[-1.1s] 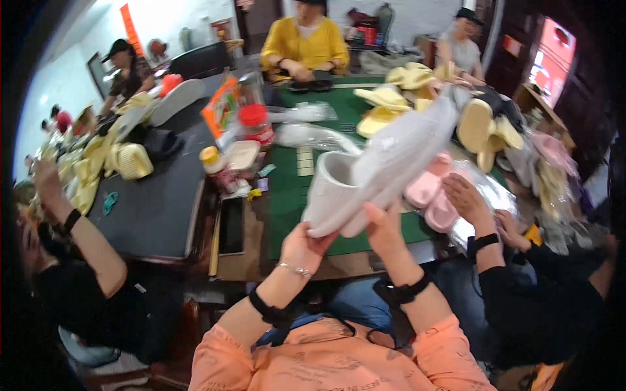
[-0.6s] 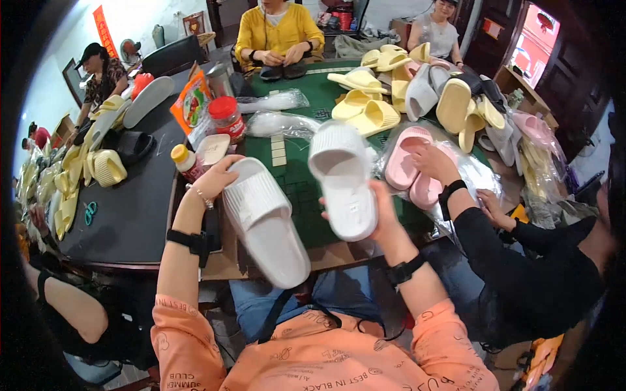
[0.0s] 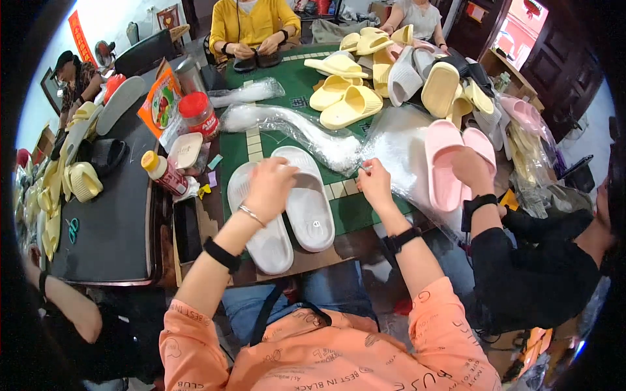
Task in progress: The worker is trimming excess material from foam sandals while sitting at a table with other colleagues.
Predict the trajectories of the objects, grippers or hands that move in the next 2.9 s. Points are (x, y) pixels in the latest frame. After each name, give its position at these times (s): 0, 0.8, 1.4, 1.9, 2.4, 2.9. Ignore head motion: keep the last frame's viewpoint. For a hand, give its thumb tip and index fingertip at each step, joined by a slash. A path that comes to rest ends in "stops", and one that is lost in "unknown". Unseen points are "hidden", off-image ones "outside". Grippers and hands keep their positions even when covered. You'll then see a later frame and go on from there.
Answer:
thin clear plastic tie: (360, 166) (420, 262) (338, 256) (301, 226) (268, 241) hidden
left hand: (290, 184)/(295, 170) (314, 203)/(323, 178) (337, 260)/(344, 236) (289, 224)/(294, 226) (249, 167)/(247, 164) (259, 171)/(255, 173)
right hand: (362, 172)/(365, 170) (439, 263)/(444, 267) (341, 264)/(347, 254) (357, 235)/(346, 214) (285, 232)/(277, 241) (251, 197)/(245, 202)

